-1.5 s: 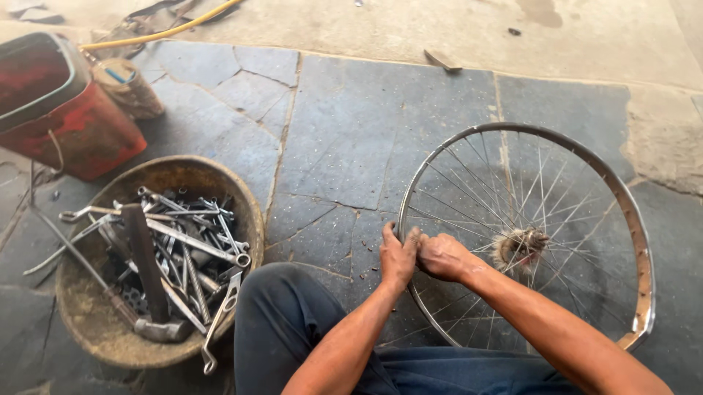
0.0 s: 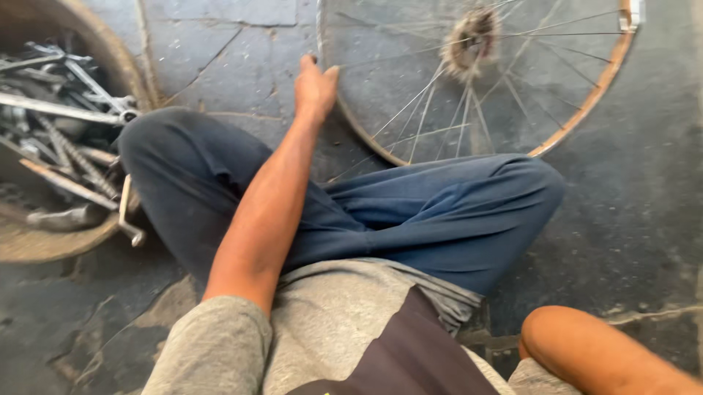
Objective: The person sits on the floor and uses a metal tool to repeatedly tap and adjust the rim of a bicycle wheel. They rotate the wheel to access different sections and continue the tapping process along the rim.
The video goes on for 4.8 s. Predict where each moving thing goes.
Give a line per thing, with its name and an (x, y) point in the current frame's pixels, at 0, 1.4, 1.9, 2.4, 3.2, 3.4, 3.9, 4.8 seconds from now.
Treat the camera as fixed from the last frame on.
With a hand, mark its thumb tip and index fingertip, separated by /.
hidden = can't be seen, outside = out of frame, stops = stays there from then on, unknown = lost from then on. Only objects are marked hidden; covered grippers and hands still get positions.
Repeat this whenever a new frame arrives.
rusty spoked bicycle wheel: (472, 44) outside outside outside outside outside outside outside
round metal spoke wrench: hidden (392, 117) (337, 88) (337, 97) hidden hidden hidden hidden
left hand: (336, 68)/(313, 59) outside (322, 37)/(290, 29) (342, 46)/(310, 43) (382, 124)/(387, 42) (378, 129)/(385, 69) (330, 102)/(339, 90) (299, 120)/(305, 146)
right hand: (690, 383)/outside (400, 110)/(394, 103) (345, 81)/(336, 72) (335, 82)/(345, 96) (348, 122)/(348, 122) (350, 124)/(344, 127) (343, 125)/(334, 118) (366, 112)/(351, 107)

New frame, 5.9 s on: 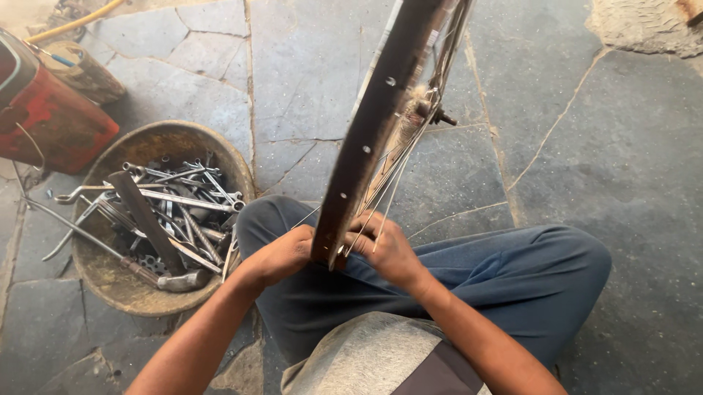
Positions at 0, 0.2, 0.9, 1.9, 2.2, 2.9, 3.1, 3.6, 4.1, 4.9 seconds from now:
rusty spoked bicycle wheel: (406, 115) (418, 110) (418, 120) (459, 135) (445, 120) (470, 134) (461, 125) (478, 130) (491, 122) (480, 134)
round metal spoke wrench: (345, 251) (343, 250) (337, 244) (330, 218) (328, 211) (326, 203) (323, 199) (336, 184) (380, 169) (448, 145)
left hand: (336, 244)/(341, 261) (334, 243)/(344, 261) (323, 228)/(330, 253) (353, 238)/(306, 182) (343, 213)/(311, 165) (323, 208)/(305, 168) (327, 206)/(299, 171) (329, 176)/(319, 163) (367, 148)/(356, 133) (468, 146)/(450, 92)
right hand: (343, 238)/(346, 231) (348, 252)/(348, 235) (336, 232)/(331, 221) (332, 229)/(335, 235) (324, 199)/(324, 198) (323, 207)/(332, 188) (327, 208)/(330, 187) (336, 201)/(340, 170) (380, 169)/(381, 156) (457, 137)/(452, 124)

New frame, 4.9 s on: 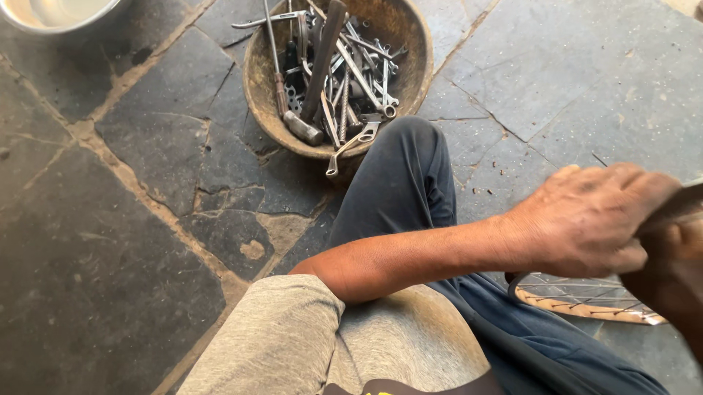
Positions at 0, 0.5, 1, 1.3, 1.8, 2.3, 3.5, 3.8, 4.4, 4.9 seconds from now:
rusty spoked bicycle wheel: (648, 247) (691, 250) (692, 251) (690, 262) (700, 272) outside outside outside outside outside
round metal spoke wrench: (598, 226) (638, 246) (627, 250) hidden hidden hidden (572, 261) (537, 271) (508, 252) (445, 246)
left hand: (633, 248)/(678, 189) (598, 259)/outside (621, 255)/(693, 180) (649, 264)/(662, 225) (645, 269)/(652, 243) (653, 311)/(639, 267) (567, 279)/(596, 218) (553, 290)/(596, 213) (554, 236)/(573, 207) (622, 213)/(619, 193)
right hand: (612, 228)/(622, 214) (628, 255)/(611, 240) (618, 248)/(634, 242) (621, 253)/(655, 250) (627, 252)/(651, 250) (655, 282)/(663, 285) (552, 265)/(566, 258) (528, 269)/(536, 268) (490, 245)/(493, 242) (439, 237)/(451, 229)

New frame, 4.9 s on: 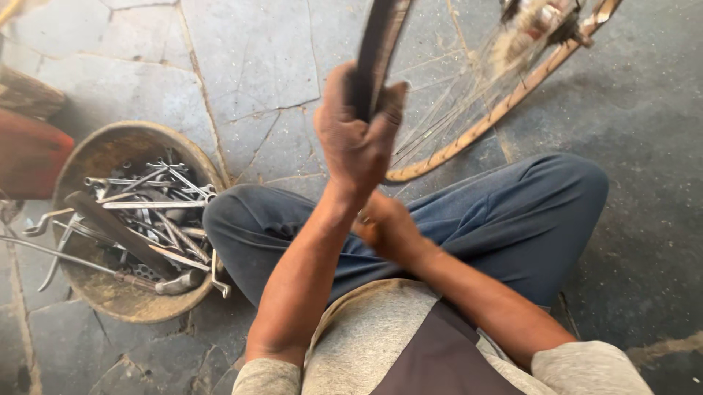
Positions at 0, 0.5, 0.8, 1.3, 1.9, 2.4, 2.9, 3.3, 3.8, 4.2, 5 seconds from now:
rusty spoked bicycle wheel: (511, 38) (472, 35) (466, 23) (430, 36) (424, 40) (425, 38) (422, 40) (469, 33) (525, 52) (457, 46) (463, 69)
round metal spoke wrench: (362, 217) (417, 154) (404, 162) (401, 160) (396, 163) (389, 167) (388, 167) (417, 167) (398, 187) (382, 205) (402, 239)
left hand: (393, 86)/(376, 76) (339, 104)/(326, 101) (352, 107)/(328, 97) (339, 105)/(317, 102) (323, 103)/(308, 104) (311, 100)/(298, 100) (310, 96)/(300, 96) (361, 112)/(334, 104) (448, 182)/(425, 153) (368, 146)/(343, 129) (381, 221)/(388, 225)
right hand: (352, 218)/(351, 204) (407, 156)/(412, 143) (403, 151)/(401, 147) (409, 154)/(401, 149) (402, 161)/(397, 157) (396, 163)/(390, 156) (386, 170)/(378, 160) (412, 165)/(427, 175) (442, 177)/(435, 182) (386, 192)/(380, 189) (404, 228)/(404, 225)

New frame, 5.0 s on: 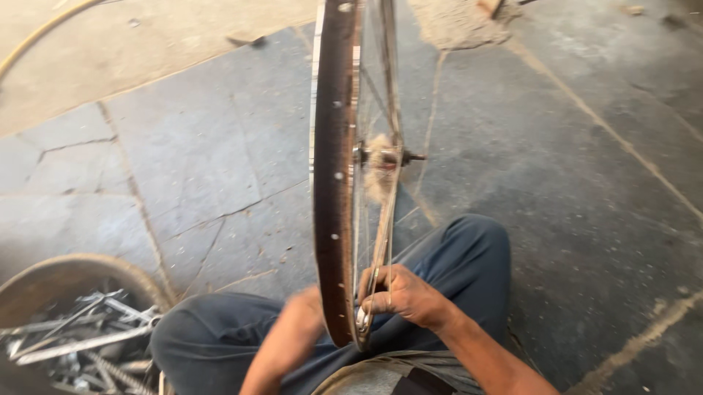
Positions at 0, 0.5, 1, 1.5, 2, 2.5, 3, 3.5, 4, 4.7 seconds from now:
rusty spoked bicycle wheel: (380, 160) (368, 161) (367, 149) (318, 167) (393, 135) (285, 172) (308, 169) (308, 165) (312, 164) (368, 133)
round metal spoke wrench: (364, 316) (367, 309) (379, 297) (392, 284) (371, 273) (353, 265) (301, 266) (304, 269) (304, 271) hidden
left hand: (341, 303)/(348, 305) (379, 322)/(373, 321) (391, 307)/(404, 299) (362, 258)/(316, 176) unknown
right hand: (363, 304)/(363, 301) (367, 301)/(370, 297) (408, 300)/(376, 277) (399, 285)/(373, 261) (427, 244)/(412, 233) (349, 255)/(344, 253) (306, 248)/(294, 250) (309, 258)/(300, 254) (307, 272)/(293, 259) (368, 262)/(378, 254)

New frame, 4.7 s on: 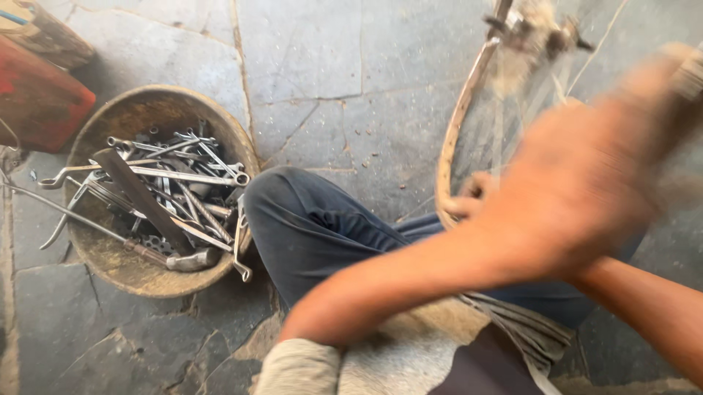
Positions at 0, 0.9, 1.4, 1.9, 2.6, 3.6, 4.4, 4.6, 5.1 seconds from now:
rusty spoked bicycle wheel: (536, 44) (517, 71) (514, 50) (509, 47) (559, 61) (438, 68) (458, 74) (547, 46) (577, 81)
round metal spoke wrench: hidden (497, 249) (540, 235) (531, 231) hidden (407, 182) (405, 191) (417, 201) (451, 229)
left hand: (651, 167)/(629, 59) (504, 264)/(504, 269) (540, 238)/(543, 243) (535, 234)/(500, 205) outside (406, 46)/(393, 24) (466, 87)/(467, 37) (618, 154)/(692, 98) (546, 262)/(535, 236)
right hand: (448, 198)/(460, 194) (508, 235)/(483, 213) (549, 220)/(504, 185) (548, 224)/(511, 190) (568, 198)/(552, 182) (408, 181)/(404, 169) (416, 181)/(415, 179) (471, 217)/(462, 191) (510, 251)/(508, 232)

